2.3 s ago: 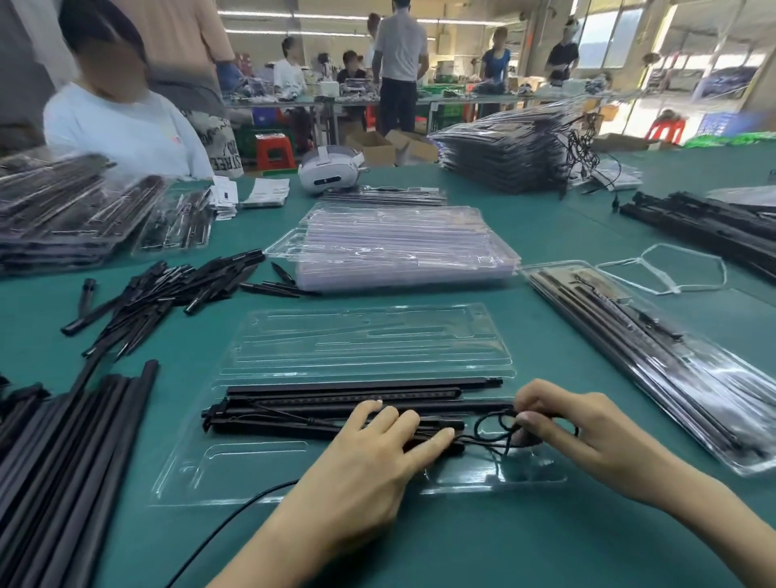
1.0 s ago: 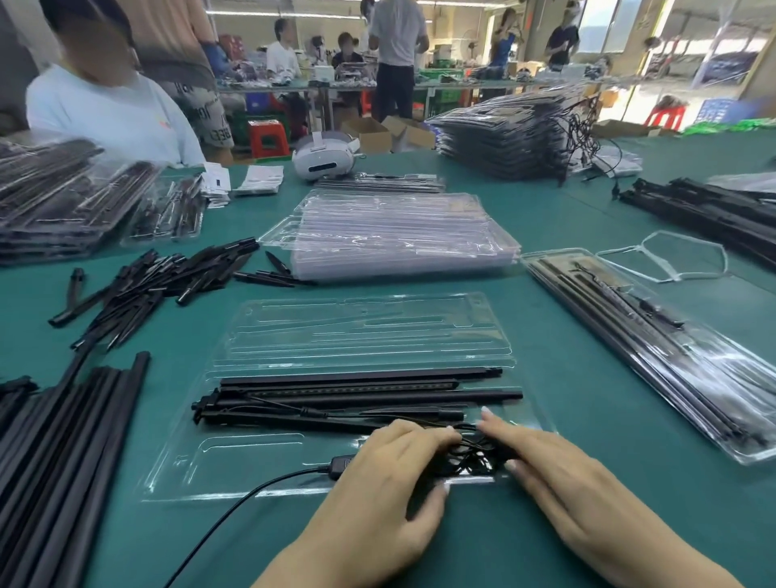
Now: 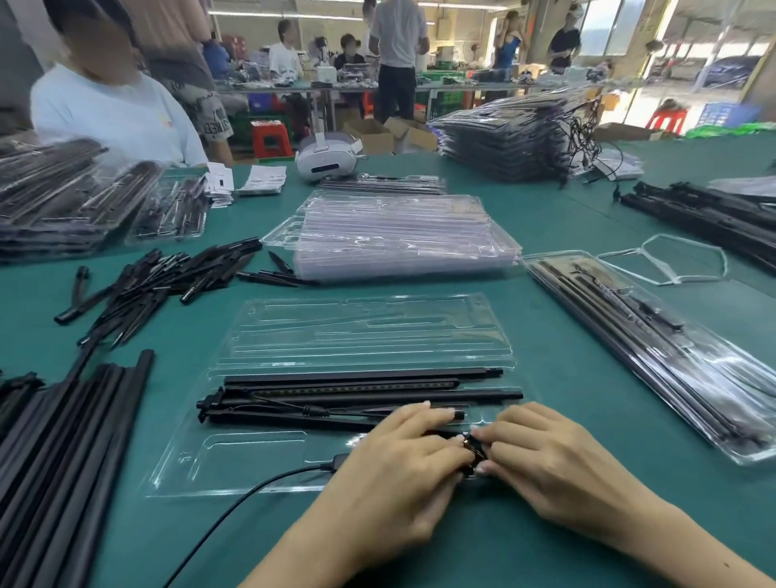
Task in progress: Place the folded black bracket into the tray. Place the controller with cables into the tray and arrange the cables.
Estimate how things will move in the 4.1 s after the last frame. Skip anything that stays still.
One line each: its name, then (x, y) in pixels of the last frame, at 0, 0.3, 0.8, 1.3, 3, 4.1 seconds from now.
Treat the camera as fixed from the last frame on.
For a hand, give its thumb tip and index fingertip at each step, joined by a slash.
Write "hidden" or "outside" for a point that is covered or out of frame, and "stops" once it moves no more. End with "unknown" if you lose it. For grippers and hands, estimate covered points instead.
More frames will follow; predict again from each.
black cable with inline controller: (341, 463) (352, 466) (360, 467) (361, 470) (353, 469) (444, 455)
left hand: (457, 477)/(477, 462) (469, 514)/(468, 459) (464, 571)/(487, 499) (328, 516)/(319, 468) (122, 395)/(167, 358) (428, 469)/(430, 425)
right hand: (477, 452)/(494, 460) (514, 474)/(481, 445) (549, 432)/(507, 410) (507, 461)/(479, 445) (513, 442)/(484, 435) (508, 448)/(482, 446)

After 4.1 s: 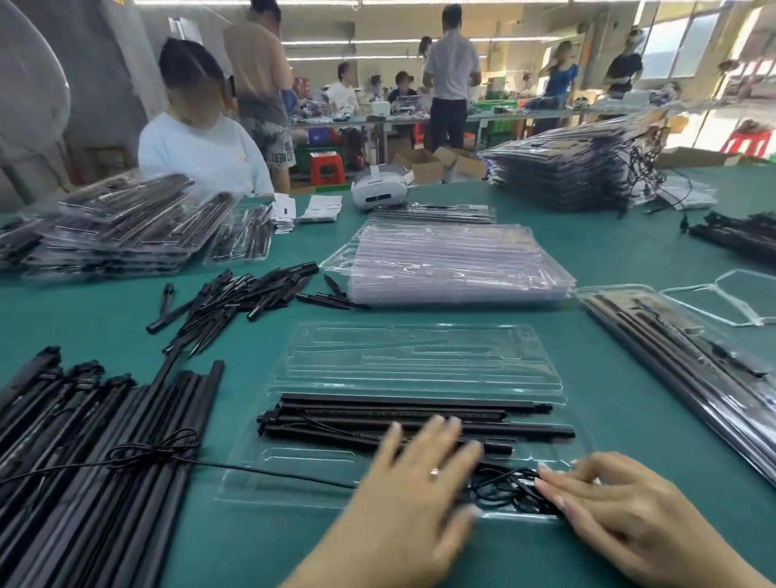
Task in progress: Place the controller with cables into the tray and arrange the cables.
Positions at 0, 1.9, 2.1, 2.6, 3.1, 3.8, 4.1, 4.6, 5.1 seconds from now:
black cable with inline controller: (495, 487) (416, 502) (416, 502) (416, 502) (416, 502) (416, 502) (416, 502) (416, 502) (438, 515)
clear plastic tray with hinged lid: (412, 421) (429, 454) (421, 455) (386, 452) (405, 455) (403, 455) (401, 450) (408, 458) (409, 460)
left hand: (475, 502)/(477, 457) (440, 423)/(466, 374) (416, 440)/(431, 393) (480, 416)/(497, 374) (529, 442)/(526, 392) (543, 531)/(558, 460) (541, 505)/(559, 462) (541, 464)/(522, 468) (543, 490)/(518, 479)
right hand: (560, 489)/(531, 484) (471, 467)/(449, 450) (478, 470)/(446, 421) (506, 448)/(492, 393) (576, 543)/(543, 472) (587, 522)/(550, 492) (594, 497)/(559, 480) (584, 511)/(548, 482) (534, 568)/(534, 513)

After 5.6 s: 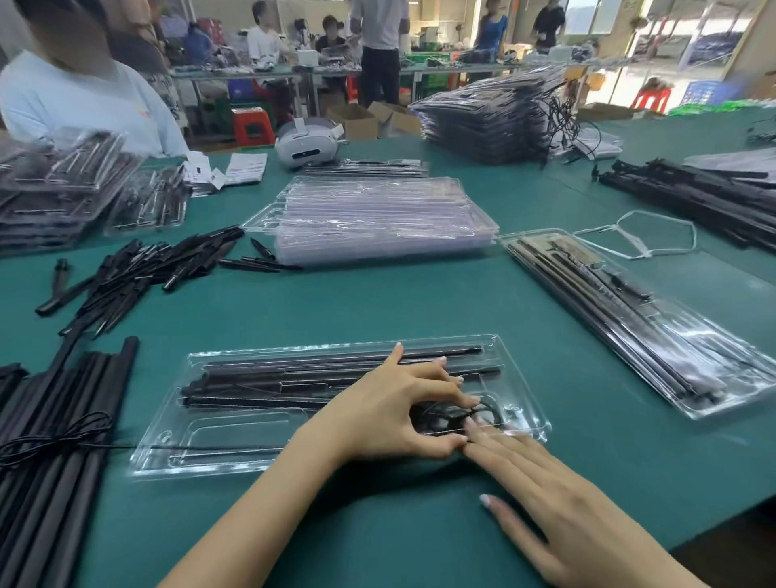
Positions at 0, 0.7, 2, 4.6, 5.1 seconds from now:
black cable with inline controller: (444, 419) (320, 439) stops
left hand: (463, 440)/(479, 399) (468, 425)/(477, 400) (465, 419)/(497, 387) (505, 400)/(484, 332) (521, 422)/(485, 345)
right hand: (481, 490)/(459, 446) (528, 418)/(521, 403) (495, 423)/(544, 417) unknown

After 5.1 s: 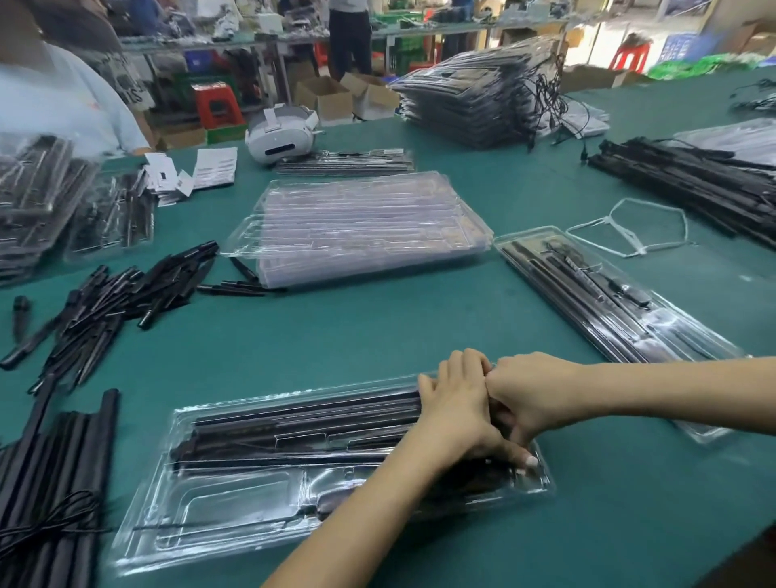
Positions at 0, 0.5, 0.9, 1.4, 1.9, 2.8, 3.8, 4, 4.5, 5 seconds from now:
clear plastic tray with hinged lid: (337, 467) (347, 456) (348, 459) (343, 460) (344, 460) (345, 459) (384, 450) (390, 454) stops
left hand: (532, 457)/(491, 374) (529, 451)/(492, 381) (515, 458)/(504, 388) (514, 463)/(505, 397) (524, 466)/(515, 405) (519, 469)/(505, 400) (336, 438)/(345, 387) stops

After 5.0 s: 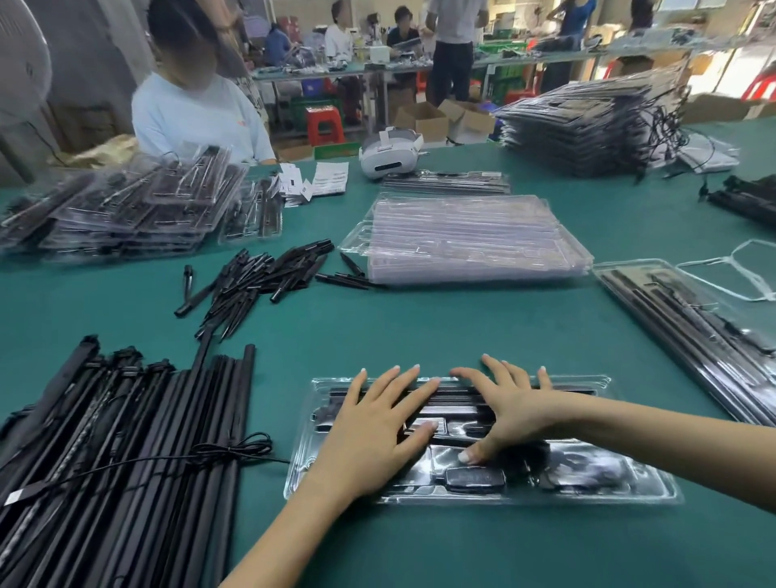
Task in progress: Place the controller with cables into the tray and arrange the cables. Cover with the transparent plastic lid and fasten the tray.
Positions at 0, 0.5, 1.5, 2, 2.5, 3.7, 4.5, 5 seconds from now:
clear plastic tray with hinged lid: (475, 441) (480, 443) (479, 448) (499, 447) (511, 448) (497, 462) stops
left hand: (431, 419)/(438, 373) (489, 454)/(499, 364) (484, 463)/(509, 367) (330, 399)/(330, 365) (298, 463)/(322, 464) (343, 474)/(305, 442) (349, 475)/(315, 451) (359, 466)/(339, 423)
right hand: (458, 462)/(451, 368) (464, 460)/(463, 363) (467, 470)/(468, 363) (474, 465)/(463, 373) (360, 455)/(369, 357) (341, 487)/(292, 399) (341, 485)/(289, 407) (347, 477)/(279, 395)

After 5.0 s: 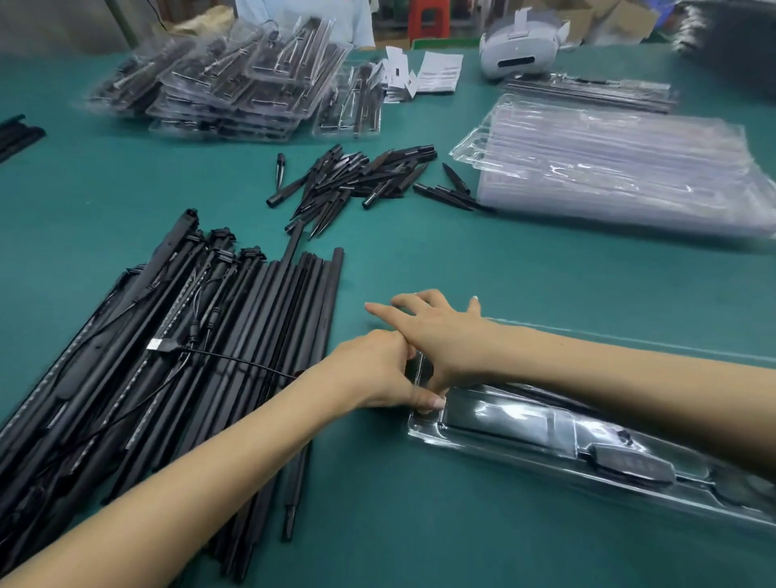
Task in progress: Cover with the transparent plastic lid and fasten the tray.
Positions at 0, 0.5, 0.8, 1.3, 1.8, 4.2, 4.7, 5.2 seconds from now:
clear plastic tray with hinged lid: (618, 436) (606, 434) (611, 434) (612, 436) (601, 424) (625, 440) (628, 452) (629, 443)
left hand: (443, 398)/(423, 348) (441, 399)/(406, 366) (438, 397)/(405, 368) (445, 404)/(420, 372) (447, 402)/(424, 370) (423, 429)/(390, 356) (422, 435)/(397, 378) (427, 433)/(389, 366)

